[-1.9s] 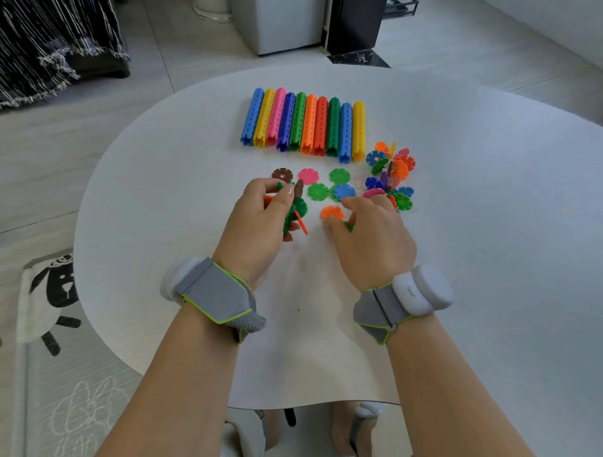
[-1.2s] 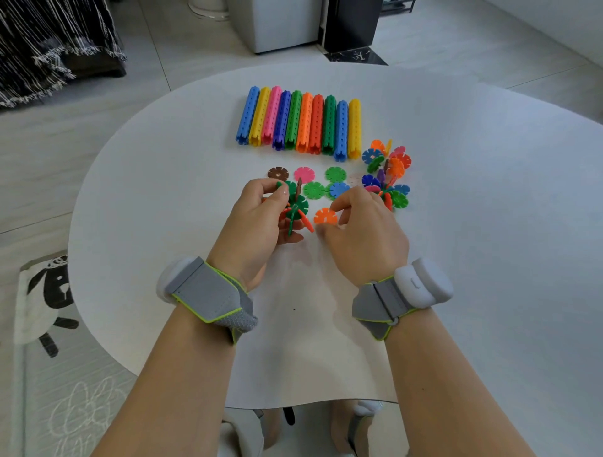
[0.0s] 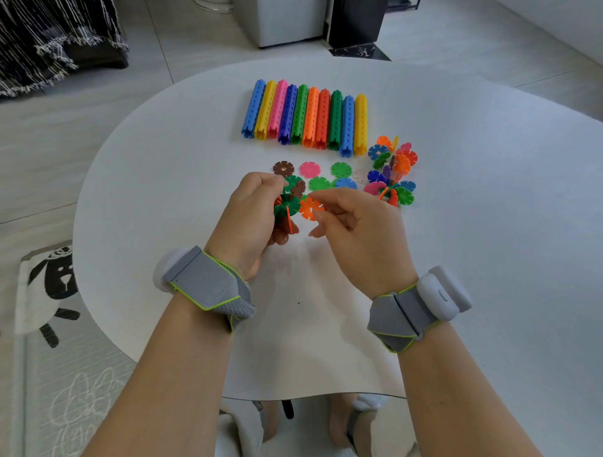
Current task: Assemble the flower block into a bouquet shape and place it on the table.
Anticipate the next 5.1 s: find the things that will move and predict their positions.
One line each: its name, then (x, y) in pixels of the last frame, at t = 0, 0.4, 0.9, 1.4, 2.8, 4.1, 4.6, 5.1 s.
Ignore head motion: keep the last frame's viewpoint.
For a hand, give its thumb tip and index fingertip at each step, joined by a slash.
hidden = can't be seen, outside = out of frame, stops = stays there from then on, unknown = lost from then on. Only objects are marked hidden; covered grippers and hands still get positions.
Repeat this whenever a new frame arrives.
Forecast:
green and orange flower block cluster: (287, 205) (287, 209) (294, 217) (294, 209) (310, 208) (312, 207) (372, 220) (394, 224)
orange flower disc: (311, 208) (307, 214) (301, 222) (308, 209) (325, 195) (327, 198) (389, 213) (407, 214)
green flower disc: (348, 223) (348, 223) (348, 223) (348, 223) (335, 218) (327, 211) (390, 230) (413, 230)
left hand: (277, 179)/(290, 184) (282, 177)/(297, 185) (287, 188)/(297, 200) (287, 181)/(293, 180) (303, 189)/(308, 180) (297, 176)/(316, 172) (338, 186)/(361, 190) (341, 190)/(362, 192)
right hand: (319, 207)/(307, 193) (318, 214)/(303, 205) (311, 226)/(303, 225) (326, 218)/(327, 191) (342, 225)/(339, 211) (336, 217)/(331, 214) (398, 229)/(390, 229) (433, 228)/(417, 210)

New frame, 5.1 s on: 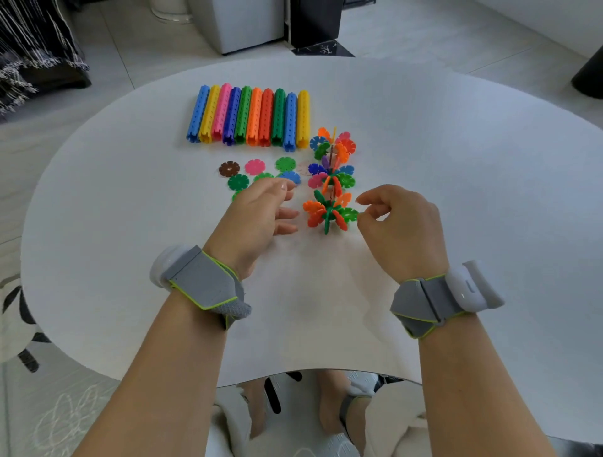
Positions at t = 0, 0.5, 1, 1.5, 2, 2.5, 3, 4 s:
green and orange flower block cluster: (330, 210) (330, 210) (330, 210) (330, 210) (343, 208) (346, 207) (351, 205) (351, 205)
orange flower disc: (344, 199) (344, 199) (344, 199) (344, 199) (357, 201) (352, 201) (363, 196) (363, 196)
green flower disc: (350, 215) (350, 215) (350, 215) (350, 215) (361, 216) (357, 217) (372, 211) (372, 211)
blue flower disc: (290, 178) (291, 177) (292, 176) (287, 190) (282, 205) (277, 221) (278, 223) (259, 216)
pink flower disc: (254, 167) (254, 167) (249, 168) (232, 203) (234, 202) (215, 202) stops
brown flower disc: (229, 169) (229, 169) (227, 168) (219, 198) (225, 198) (205, 195) stops
dark green flower disc: (238, 182) (238, 182) (234, 184) (220, 216) (215, 219) (211, 222) (205, 221) (205, 221)
green flower disc: (236, 196) (236, 196) (229, 219) (221, 239) (234, 239) (230, 242) (244, 246) (229, 239)
green flower disc: (285, 164) (281, 164) (276, 165) (266, 177) (256, 189) (239, 212) stops
green flower disc: hidden hidden hidden hidden (239, 222) (232, 226) (228, 227) (223, 220)
left hand: (277, 182)/(298, 182) (222, 182)/(234, 162) (217, 187)/(237, 155) (209, 205)/(220, 178) (226, 195)/(229, 169) (232, 221)/(222, 186) (237, 226)/(205, 172) (238, 243)/(219, 229)
right hand: (369, 209)/(356, 194) (257, 181)/(246, 150) (226, 187)/(243, 160) (236, 209)/(241, 180) (246, 183)/(269, 174) (300, 215)/(276, 183) (264, 221)/(273, 191) (269, 215)/(267, 216)

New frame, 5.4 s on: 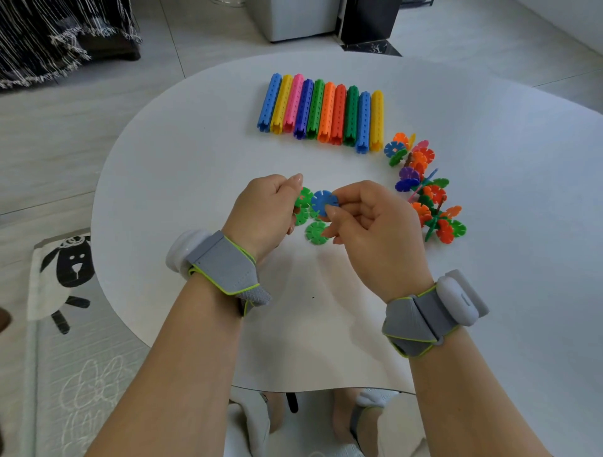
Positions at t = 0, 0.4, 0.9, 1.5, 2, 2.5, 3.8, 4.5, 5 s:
blue flower disc: (324, 203) (324, 203) (321, 206) (317, 202) (301, 185) (303, 201) (299, 208) (299, 208) (264, 194)
green flower disc: (302, 198) (307, 195) (310, 199) (306, 196) (285, 172) (300, 182) (303, 193) (300, 191) (265, 176)
green flower disc: (318, 233) (318, 233) (318, 233) (318, 233) (321, 229) (312, 237) (312, 208) (307, 207) (270, 191)
left hand: (297, 172)/(290, 203) (299, 174)/(297, 200) (303, 177)/(294, 204) (299, 173)/(292, 206) (282, 171)/(282, 183) (293, 175)/(298, 180) (295, 183)/(297, 197) (291, 181)/(288, 198) (257, 170)/(254, 176)
right hand: (333, 208)/(328, 202) (327, 211)/(329, 212) (327, 213)/(329, 220) (321, 209)/(323, 214) (315, 224)/(334, 205) (313, 217)/(333, 209) (319, 204)/(321, 211) (313, 200)/(317, 213) (317, 193)/(327, 172)

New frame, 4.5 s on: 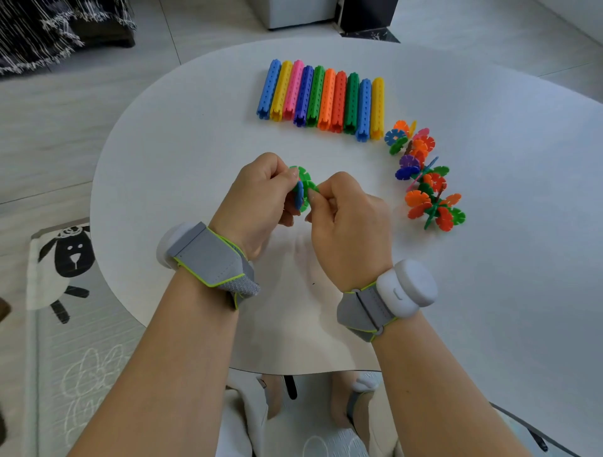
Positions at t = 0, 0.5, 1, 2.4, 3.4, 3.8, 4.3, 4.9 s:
blue flower disc: (300, 195) (265, 181) (261, 185) (265, 191) (254, 173) (240, 182) (229, 175) (241, 166)
pink flower disc: (298, 183) (298, 183) (295, 187) (293, 183) (278, 160) (257, 173) (248, 176) (255, 188)
green flower disc: (301, 178) (265, 163) (262, 166) (280, 175) (264, 155) (248, 171) (234, 167) (248, 176)
green flower disc: (311, 188) (277, 177) (273, 183) (280, 193) (271, 176) (253, 186) (239, 183) hidden
left hand: (291, 167)/(289, 184) (258, 157)/(254, 163) (254, 161)/(256, 166) (276, 164)/(288, 172) (258, 142)/(274, 153) (241, 163)/(248, 164) (218, 152)/(232, 160) (248, 163)/(232, 166)
right hand: (314, 187)/(318, 200) (318, 181)/(328, 160) (295, 175)/(303, 170) (298, 185)/(305, 191) (282, 164)/(285, 161) (266, 177)/(264, 177) (272, 156)/(284, 143) (270, 167)/(284, 161)

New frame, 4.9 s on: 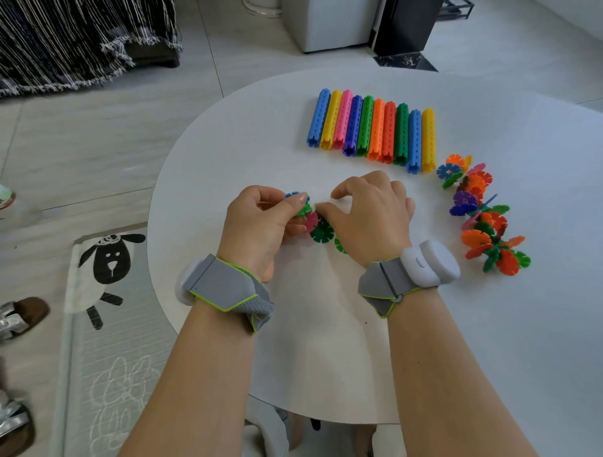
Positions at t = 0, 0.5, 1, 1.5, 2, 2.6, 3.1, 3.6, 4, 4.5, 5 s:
blue flower disc: (296, 196) (302, 190) (290, 205) (291, 210) (297, 219) (346, 240) (353, 224) (357, 213) (342, 208) (343, 213) (350, 208)
pink flower disc: (310, 221) (313, 211) (316, 207) (314, 215) (319, 218) (364, 221) (367, 220) (380, 225) (367, 219) stops
dark green flower disc: (322, 231) (322, 231) (330, 229) (340, 203) (338, 210) (379, 214) (375, 216) (388, 216) (378, 213) (378, 214) (377, 218)
green flower disc: (301, 206) (308, 196) (298, 194) (303, 198) hidden hidden hidden (372, 204) (361, 200) (365, 203) (367, 207)
green flower disc: hidden hidden (302, 206) (300, 222) (306, 224) (358, 241) (362, 234) (365, 226) (352, 217) stops
left hand: (302, 194)/(287, 196) (295, 184)/(302, 186) (297, 194)/(307, 196) (296, 203)/(321, 193) (312, 194)/(303, 204) (354, 209)/(369, 212) (380, 189)/(353, 196) (359, 202)/(375, 199) (346, 200)/(365, 207) (347, 201)/(363, 192) (350, 177)/(370, 200)
right hand: (322, 197)/(333, 191) (322, 206)/(335, 196) (319, 228)/(323, 212) (337, 204)/(335, 204) (347, 216)/(349, 211) (386, 220)/(390, 215) (385, 224)/(392, 226) (398, 223)/(399, 225) (395, 222)/(385, 213) (392, 221)/(385, 221) (388, 223)/(381, 226)

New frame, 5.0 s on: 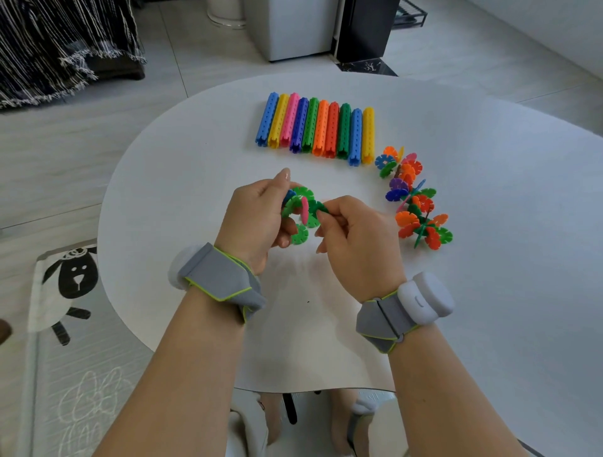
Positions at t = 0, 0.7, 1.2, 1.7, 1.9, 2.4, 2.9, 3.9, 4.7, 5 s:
blue flower disc: (287, 198) (266, 194) (251, 191) (233, 186) (243, 186) (267, 194) (269, 192) (275, 197) (262, 182) (265, 186)
pink flower disc: (304, 210) (303, 218) (269, 214) (252, 211) (260, 212) (264, 210) (269, 208) (275, 208) (260, 209) (261, 211)
dark green flower disc: (319, 207) (314, 212) (281, 208) (264, 211) (272, 213) (274, 217) (280, 217) (286, 219) (269, 217) (269, 219)
pale pink flower disc: hidden hidden (324, 208) (329, 206) (331, 205) (324, 202) (297, 211) (293, 210) (284, 216) (283, 220)
green flower disc: (302, 196) (303, 203) (269, 189) (259, 196) (268, 199) (277, 202) (281, 200) (285, 202) (273, 198) (277, 203)
green flower disc: (291, 205) hidden hidden hidden hidden (265, 201) (267, 199) hidden hidden hidden
left hand: (285, 169)/(305, 189) (292, 184)/(303, 204) (275, 192)/(263, 186) (253, 179)/(251, 179) (263, 178)/(261, 180) (262, 176)/(273, 187) (263, 169)/(282, 187) (266, 176)/(281, 195) (260, 190)/(268, 185) (261, 190)/(271, 188)
right hand: (324, 210)/(320, 213) (317, 212)/(315, 221) (315, 208)/(322, 186) (318, 197)/(321, 181) (333, 205)/(336, 186) (318, 193)/(324, 202) (306, 203)/(298, 208) (299, 208)/(302, 220) (287, 229)/(293, 212) (289, 230)/(294, 215)

